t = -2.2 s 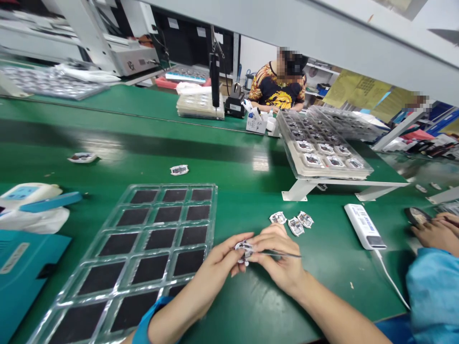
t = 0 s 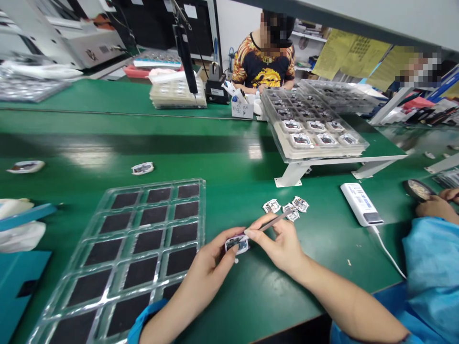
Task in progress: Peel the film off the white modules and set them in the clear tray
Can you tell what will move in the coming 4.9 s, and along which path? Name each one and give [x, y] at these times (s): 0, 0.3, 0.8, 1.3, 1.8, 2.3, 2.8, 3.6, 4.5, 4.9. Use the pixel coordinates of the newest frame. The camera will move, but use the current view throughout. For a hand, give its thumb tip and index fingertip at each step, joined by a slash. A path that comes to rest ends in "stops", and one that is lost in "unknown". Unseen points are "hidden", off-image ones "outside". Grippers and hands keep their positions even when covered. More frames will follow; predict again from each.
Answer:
metal tweezers: [270, 224] [268, 225] [269, 227] [267, 223] [267, 223] [266, 225] [266, 226] [267, 245] [278, 266] [272, 221]
white module: [237, 245] [235, 245] [238, 244] [238, 245] [239, 246] [238, 249] [237, 249] hidden [124, 198] [124, 198]
white module: [271, 205] [271, 205] [271, 205] [271, 205] [271, 205] [271, 205] [271, 205] [271, 205] [258, 209] [237, 230]
left hand: [239, 244]/[244, 233] [240, 238]/[242, 232] [235, 234]/[241, 232] [236, 238]/[243, 234] [236, 246]/[245, 235] [239, 247]/[247, 239] [239, 241]/[247, 237] [136, 186]/[134, 182] [263, 214]/[262, 207] [245, 242]/[243, 214]
right hand: [246, 232]/[250, 232] [247, 232]/[251, 232] [247, 232]/[250, 235] [247, 230]/[250, 231] [244, 232]/[250, 232] [245, 235]/[249, 235] [245, 235]/[249, 234] [243, 255]/[246, 256] [251, 268]/[252, 269] [252, 225]/[255, 223]

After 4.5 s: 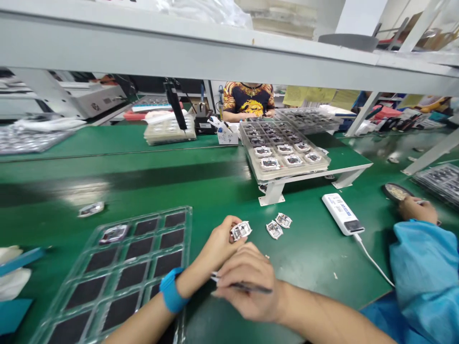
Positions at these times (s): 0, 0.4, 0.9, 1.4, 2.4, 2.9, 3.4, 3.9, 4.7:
metal tweezers: [242, 285] [247, 241] [238, 246] [241, 242] stops
white module: [240, 230] [216, 255] [215, 258] [214, 262] [217, 266] stops
left hand: [245, 235]/[244, 228] [222, 266]/[223, 238] [211, 264]/[221, 240] [216, 267]/[222, 249] [218, 269]/[226, 254] stops
right hand: [216, 290]/[218, 290] [228, 248]/[231, 246] [224, 253]/[228, 251] [227, 248]/[232, 246] [226, 244]/[233, 245] [225, 246]/[233, 245] [227, 248]/[232, 247] [224, 248]/[232, 246] [224, 251]/[231, 249]

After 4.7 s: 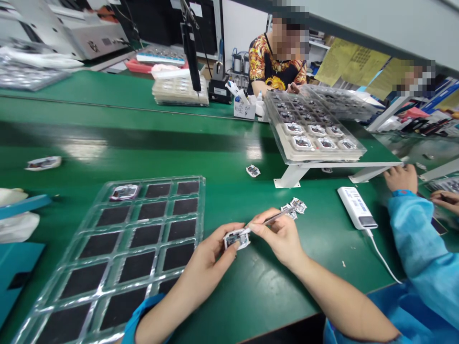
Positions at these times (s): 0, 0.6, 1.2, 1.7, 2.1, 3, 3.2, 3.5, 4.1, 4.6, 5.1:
left hand: [240, 242]/[245, 230] [240, 242]/[243, 228] [238, 236]/[243, 227] [240, 233]/[241, 227] [238, 229]/[240, 228] [237, 238]/[245, 231] [235, 237]/[243, 231] [236, 238]/[244, 231] [239, 239]/[245, 230] stops

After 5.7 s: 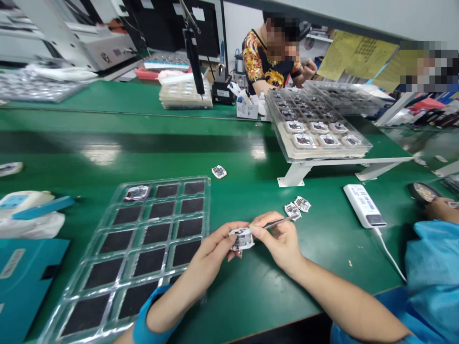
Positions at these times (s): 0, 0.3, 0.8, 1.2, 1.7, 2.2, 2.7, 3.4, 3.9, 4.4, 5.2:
metal tweezers: [270, 226] [277, 220] [269, 226] [270, 223] [284, 218] [274, 220] [270, 224] [273, 216] stops
white module: [242, 239] [209, 222] [161, 218] [123, 215] stops
white module: [219, 172] [219, 172] [219, 172] [208, 170] [239, 207] [248, 239] [246, 240] [241, 231] stops
left hand: [240, 231]/[248, 229] [193, 215]/[203, 214] [166, 189]/[164, 189] [216, 167]/[212, 164] [243, 215]/[237, 193] [254, 250]/[249, 233] [254, 248]/[247, 235] [244, 228]/[245, 221] [245, 227]/[247, 225] [248, 234]/[248, 224] [248, 235]/[248, 223]
right hand: [253, 227]/[256, 228] [262, 222]/[265, 222] [255, 228]/[256, 229] [254, 226]/[254, 226] [268, 218]/[271, 217] [255, 223]/[258, 222] [254, 226]/[256, 226] [258, 219]/[261, 219] stops

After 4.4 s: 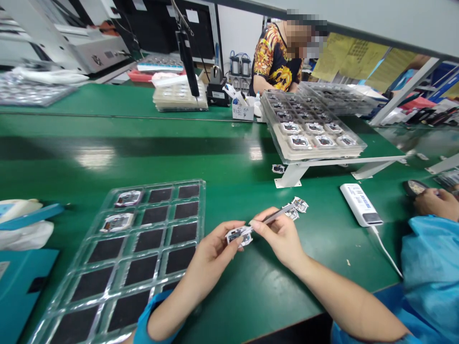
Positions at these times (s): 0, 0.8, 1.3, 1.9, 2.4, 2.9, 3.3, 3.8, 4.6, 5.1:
left hand: [246, 238]/[245, 227] [245, 239]/[245, 226] [241, 233]/[245, 227] [236, 228]/[245, 228] [240, 233]/[246, 229] [241, 236]/[247, 230] [242, 240]/[248, 230] [241, 239]/[247, 229] [240, 237]/[247, 228] [242, 234]/[247, 229]

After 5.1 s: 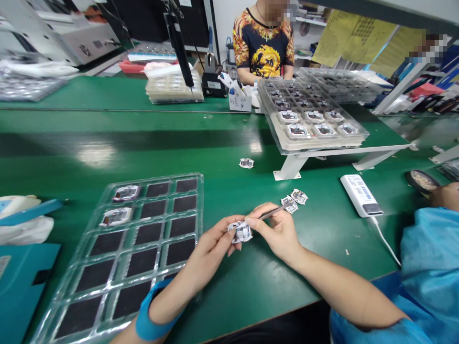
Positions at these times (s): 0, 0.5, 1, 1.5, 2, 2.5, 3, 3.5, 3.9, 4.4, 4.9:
metal tweezers: [267, 214] [272, 217] [271, 219] [265, 223] [268, 218] [284, 217] [263, 221] [266, 228] [265, 211] stops
white module: [240, 231] [230, 234] [67, 243] [79, 245] [89, 246] stops
white module: [247, 163] [247, 163] [247, 163] [247, 163] [238, 160] [241, 225] [234, 240] [225, 238] [229, 230] stops
left hand: [240, 226]/[245, 221] [241, 225]/[242, 225] [84, 228]/[95, 223] [159, 199]/[160, 192] [239, 166]/[233, 161] [248, 228]/[245, 210] [247, 244]/[248, 229] [247, 239]/[244, 226] [235, 222]/[241, 218] [237, 221]/[242, 218] [241, 221]/[244, 222]
right hand: [247, 220]/[251, 220] [257, 218]/[260, 218] [253, 222]/[256, 222] [248, 225]/[250, 225] [248, 221]/[250, 222] [261, 219]/[263, 218] [246, 224]/[248, 224] [240, 232]/[244, 233] [247, 215]/[251, 215] [250, 213]/[254, 214] [251, 214]/[254, 213]

